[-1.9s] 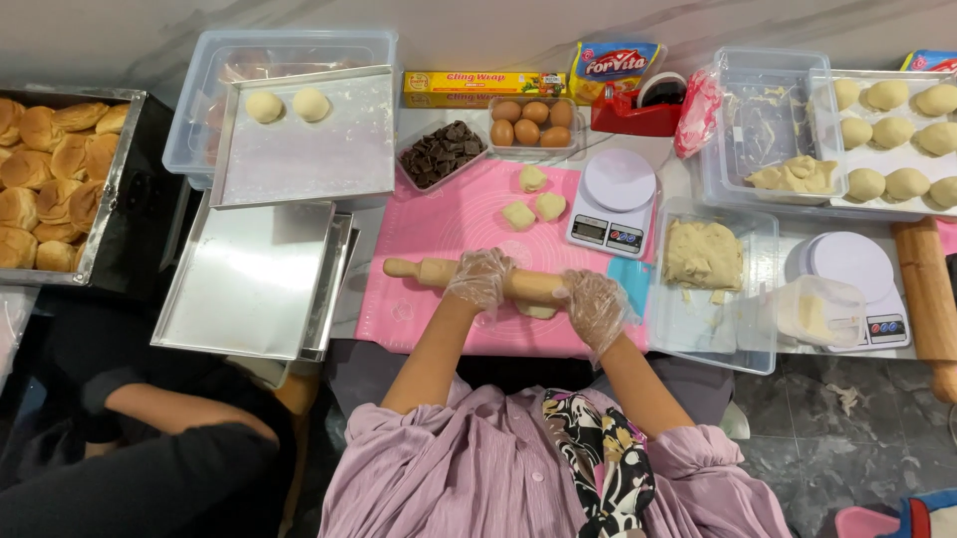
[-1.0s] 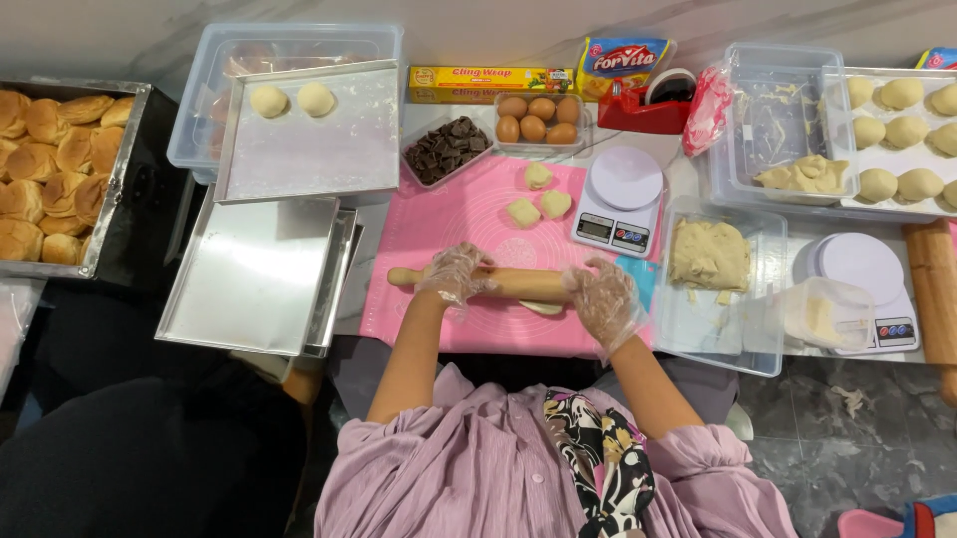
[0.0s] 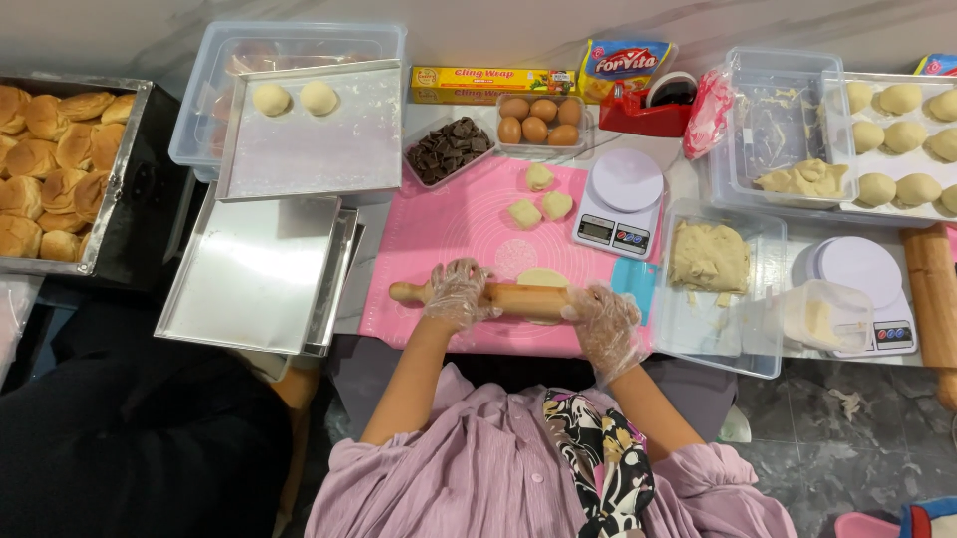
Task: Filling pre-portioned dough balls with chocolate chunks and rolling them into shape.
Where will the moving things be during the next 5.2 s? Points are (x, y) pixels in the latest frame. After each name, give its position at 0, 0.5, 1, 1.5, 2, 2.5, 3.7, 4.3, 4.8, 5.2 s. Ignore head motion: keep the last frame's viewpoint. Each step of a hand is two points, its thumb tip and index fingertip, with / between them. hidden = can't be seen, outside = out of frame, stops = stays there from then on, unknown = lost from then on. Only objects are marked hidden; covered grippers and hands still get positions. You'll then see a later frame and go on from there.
wooden rolling pin: (508, 300) (511, 277) (509, 305) (509, 275) (506, 306) (462, 250) (422, 258) (417, 249) stops
left hand: (498, 313)/(489, 276) (494, 256)/(487, 248) (497, 319)/(490, 287) (494, 265)/(490, 254) (480, 320)/(485, 290) (465, 282)/(449, 266) (428, 275)/(399, 263) (468, 275)/(467, 260) (442, 179)/(438, 164) (416, 166)/(429, 144)
right hand: (573, 309)/(580, 291) (583, 261)/(593, 255) (566, 337)/(571, 319) (573, 256)/(579, 244) (573, 331)/(569, 307) (552, 311)/(553, 277) (588, 280)/(593, 271) (582, 267)/(591, 271) (592, 276)/(594, 276) (593, 273)/(592, 266)

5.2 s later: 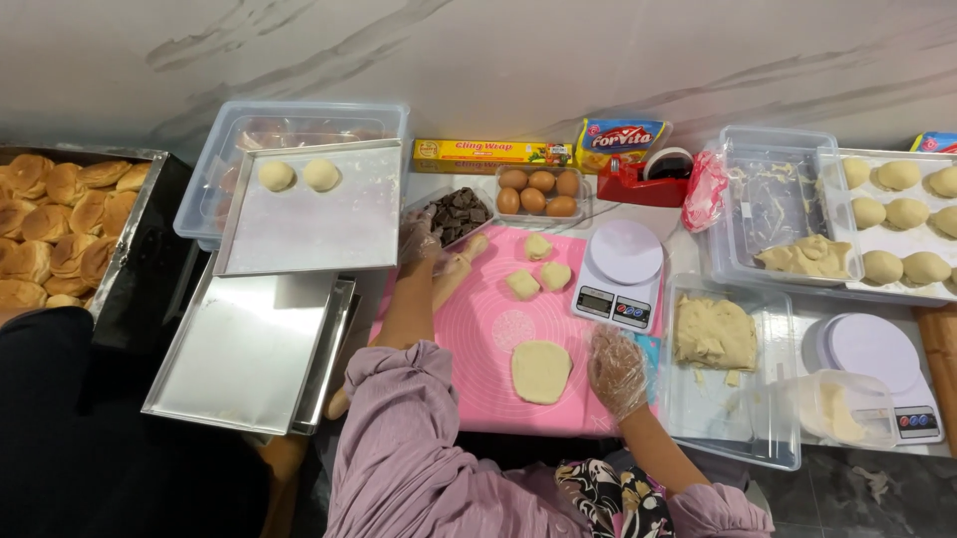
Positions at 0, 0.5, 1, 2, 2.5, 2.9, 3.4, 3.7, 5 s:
dark chocolate chunk: hidden hidden (524, 333) (543, 370) (540, 367) stops
left hand: (417, 234)/(431, 212) (448, 222)/(442, 219) (535, 349)/(535, 337) (536, 360)/(530, 344) (535, 374)/(541, 342) (527, 377)/(544, 365) (543, 371)/(534, 346) (535, 355)/(531, 338) (536, 390)/(535, 342)
right hand: (593, 350)/(593, 342) (595, 352)/(596, 340) (594, 351)/(597, 342) (555, 354)/(563, 355) (553, 367)/(557, 357) (543, 378)/(552, 371) (553, 368)/(563, 349) (548, 380)/(557, 343) (549, 364)/(552, 353)

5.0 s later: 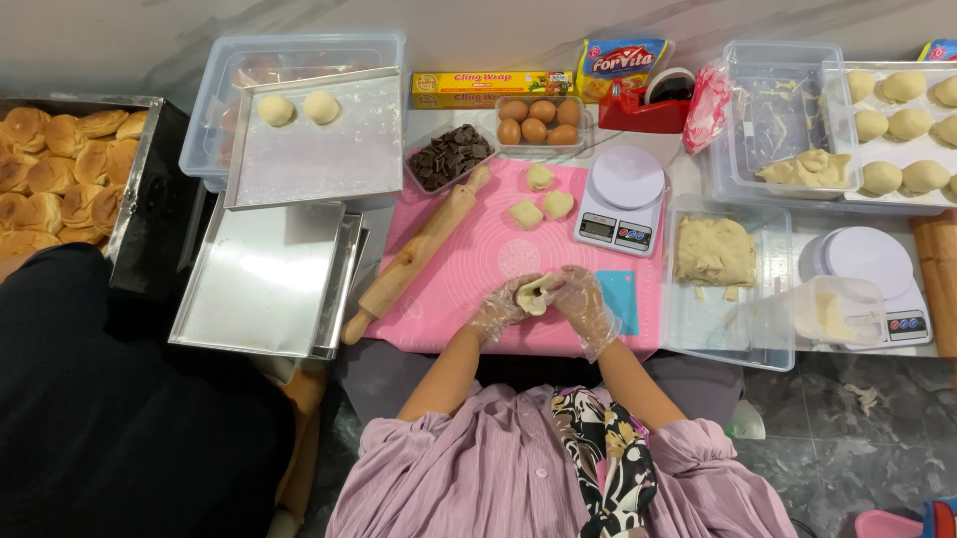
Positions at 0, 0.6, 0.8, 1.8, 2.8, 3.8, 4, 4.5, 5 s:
left hand: (538, 313)/(536, 268) (536, 307)/(534, 271) (534, 307)/(533, 272) (533, 300)/(533, 281) (520, 294)/(520, 286) (529, 302)/(522, 294) (531, 305)/(526, 298) (530, 305)/(529, 285) (535, 303)/(533, 279)
right hand: (550, 291)/(552, 281) (545, 287)/(548, 274) (547, 294)/(553, 258) (535, 300)/(541, 285) (537, 292)/(533, 286) (545, 302)/(543, 299) (549, 298)/(546, 292) (544, 301)/(539, 293) (537, 300)/(538, 295)

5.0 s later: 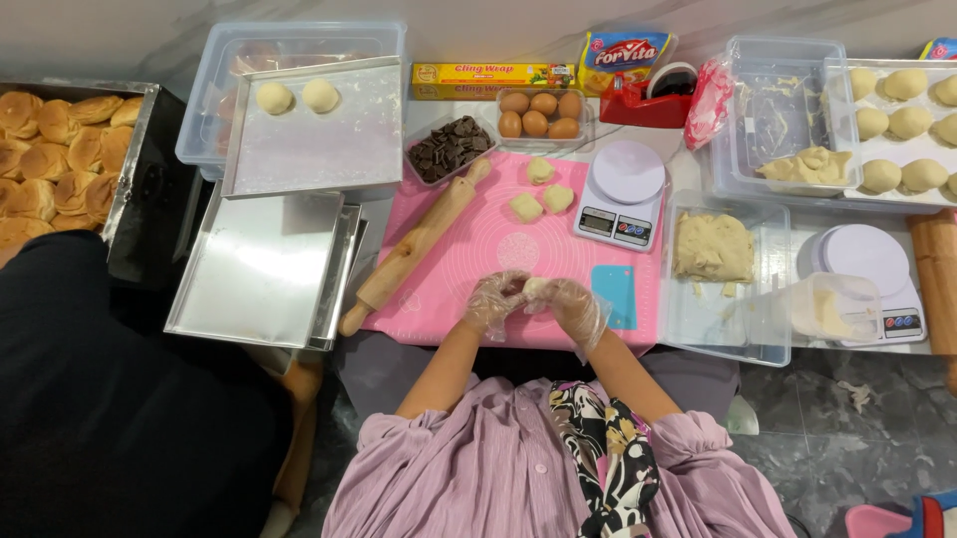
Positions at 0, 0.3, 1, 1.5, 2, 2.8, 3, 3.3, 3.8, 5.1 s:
right hand: (535, 295)/(536, 290) (542, 311)/(557, 312) (542, 294)/(540, 289) (552, 294)/(549, 285) (547, 286)/(547, 279) (555, 290)/(554, 279) (543, 290)/(542, 282) (540, 290)/(535, 282) (562, 287)/(558, 279) (530, 295)/(534, 288)

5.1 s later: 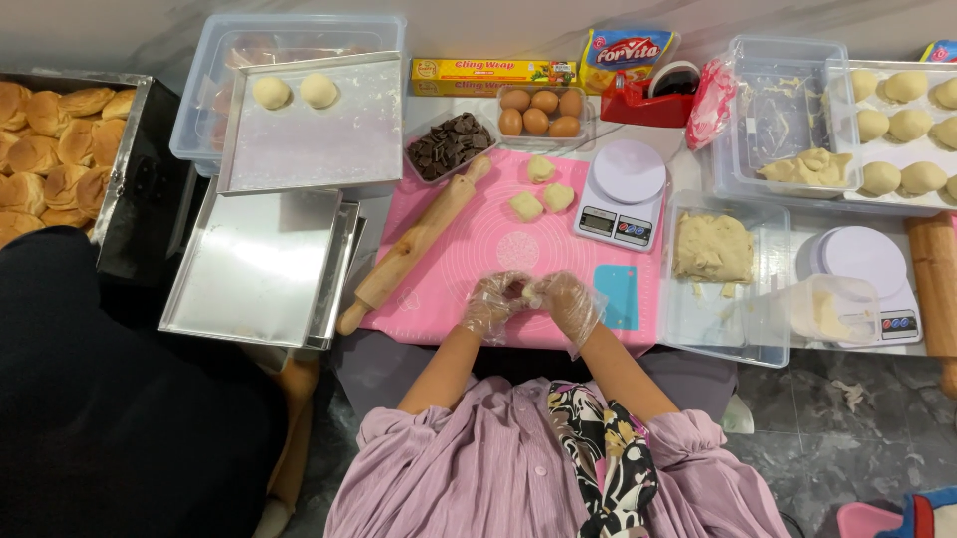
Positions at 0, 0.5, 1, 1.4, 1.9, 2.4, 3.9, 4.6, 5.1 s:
right hand: (530, 294)/(534, 287) (541, 290)/(540, 285) (543, 309)/(546, 292) (546, 296)/(548, 293) (534, 294)/(535, 279) (531, 304)/(528, 278) (533, 300)/(539, 297) (567, 296)/(566, 288) (550, 283)/(547, 280)

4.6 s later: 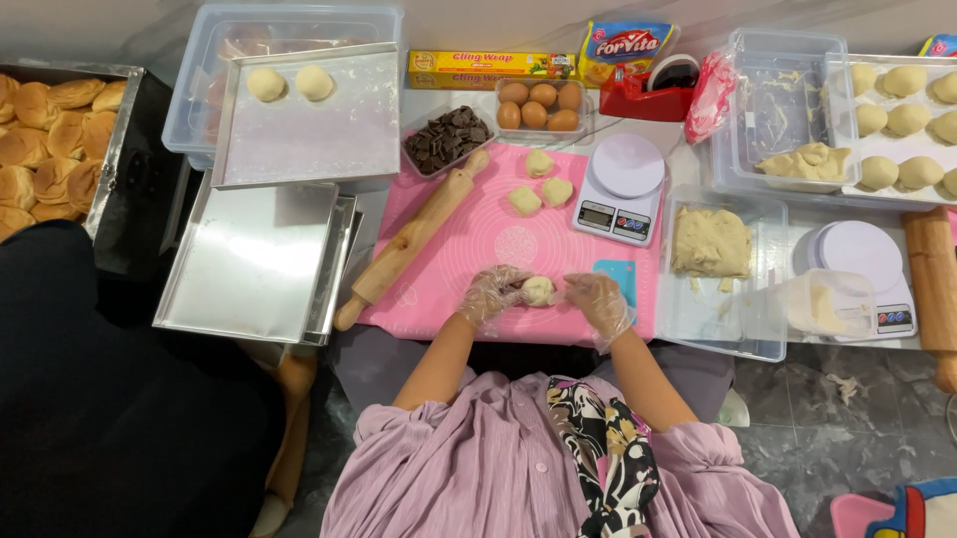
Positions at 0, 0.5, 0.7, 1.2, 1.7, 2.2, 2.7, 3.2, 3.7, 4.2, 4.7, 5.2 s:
left hand: (529, 294)/(529, 274) (535, 295)/(532, 261) (534, 303)/(533, 265) (539, 310)/(541, 274) (534, 310)/(540, 277) (534, 311)/(536, 272) (527, 309)/(534, 276) (529, 307)/(533, 274) (531, 306)/(537, 269) (532, 306)/(524, 256) (528, 306)/(529, 276) (534, 311)/(532, 277)
right hand: (561, 290)/(560, 281) (544, 277)/(541, 274) (538, 288)/(535, 276) (542, 291)/(542, 290) (543, 291)/(546, 293) (550, 292)/(549, 289) (546, 293)/(547, 291) (542, 292)/(549, 295) (541, 296)/(541, 287) (529, 290)/(524, 282) (531, 291)/(526, 276) (548, 289)/(555, 272)

